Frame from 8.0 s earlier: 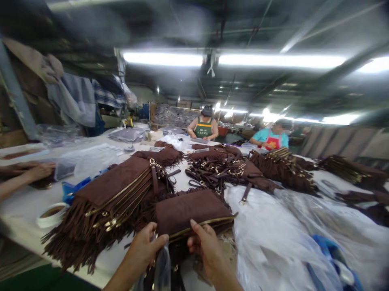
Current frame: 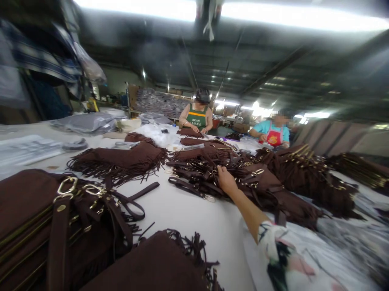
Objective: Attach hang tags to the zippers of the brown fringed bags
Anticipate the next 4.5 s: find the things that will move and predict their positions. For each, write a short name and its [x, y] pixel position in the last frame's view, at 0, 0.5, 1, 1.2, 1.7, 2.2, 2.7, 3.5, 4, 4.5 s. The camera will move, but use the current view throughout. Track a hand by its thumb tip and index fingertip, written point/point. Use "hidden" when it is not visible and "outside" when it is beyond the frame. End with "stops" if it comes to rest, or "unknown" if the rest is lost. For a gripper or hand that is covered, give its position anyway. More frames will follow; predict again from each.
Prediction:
brown fringed bag with plastic-wrapped strap: hidden hidden hidden outside [224, 216] [222, 220] [224, 226] stops
right hand: [215, 174]/[216, 166] [217, 206]/[214, 192] unknown

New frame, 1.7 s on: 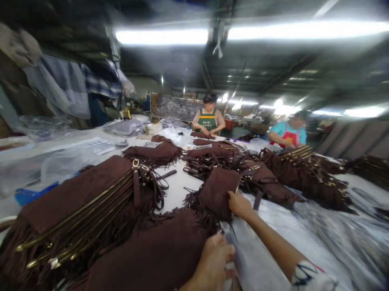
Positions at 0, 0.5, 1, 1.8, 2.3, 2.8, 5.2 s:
small stack of brown fringed bags: [155, 257] [155, 257] outside outside outside stops
left hand: [237, 255]/[233, 241] [147, 279]/[149, 244] outside unknown
right hand: [226, 199]/[228, 194] [219, 212]/[210, 204] outside/[161, 290] outside outside/[184, 289] outside unknown

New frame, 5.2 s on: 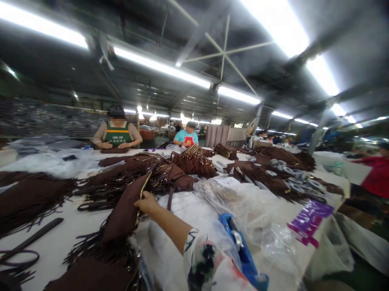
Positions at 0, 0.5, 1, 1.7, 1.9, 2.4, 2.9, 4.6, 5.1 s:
small stack of brown fringed bags: [94, 276] [94, 276] [94, 276] outside outside outside outside stops

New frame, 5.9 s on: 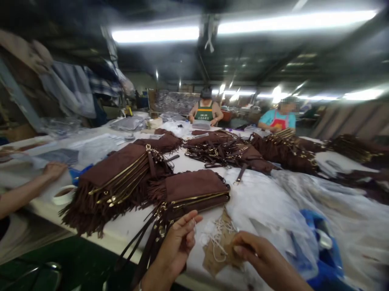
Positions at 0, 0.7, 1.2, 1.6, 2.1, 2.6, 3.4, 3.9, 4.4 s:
bunch of kraft hang tags with white strings: [220, 245] [215, 239] [224, 241] [221, 236] [222, 239] [219, 242] [221, 223] [224, 225] [239, 199]
left hand: [196, 223]/[196, 213] [196, 231]/[198, 222] [199, 232]/[200, 227] [203, 259]/[209, 233] [215, 227]/[222, 215] [217, 228]/[224, 212] [215, 227]/[225, 217] [221, 220]/[223, 216] [215, 202]/[213, 198]
right hand: [239, 249]/[236, 254] [209, 235]/[198, 228] [232, 210]/[231, 213] [217, 243]/[210, 225] [233, 269]/[222, 240] [234, 238]/[221, 220] [230, 231]/[224, 220] [230, 227]/[229, 223] [243, 207]/[237, 199]

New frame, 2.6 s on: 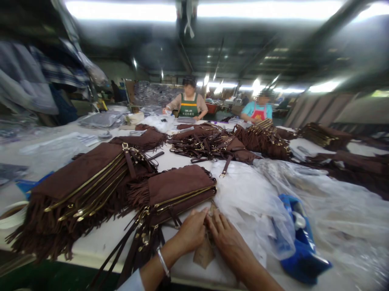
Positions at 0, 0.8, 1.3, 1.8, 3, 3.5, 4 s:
bunch of kraft hang tags with white strings: [206, 238] [207, 220] [212, 220] [225, 194] hidden hidden hidden
kraft hang tags with white strings: hidden hidden hidden [196, 210] [196, 210] [202, 226] [200, 222]
left hand: [203, 225]/[209, 208] [201, 225]/[210, 212] [207, 216]/[209, 211] [200, 199]/[198, 195] unknown
right hand: [220, 232]/[207, 216] [216, 226]/[209, 216] [216, 221]/[215, 218] [227, 202]/[222, 194] unknown

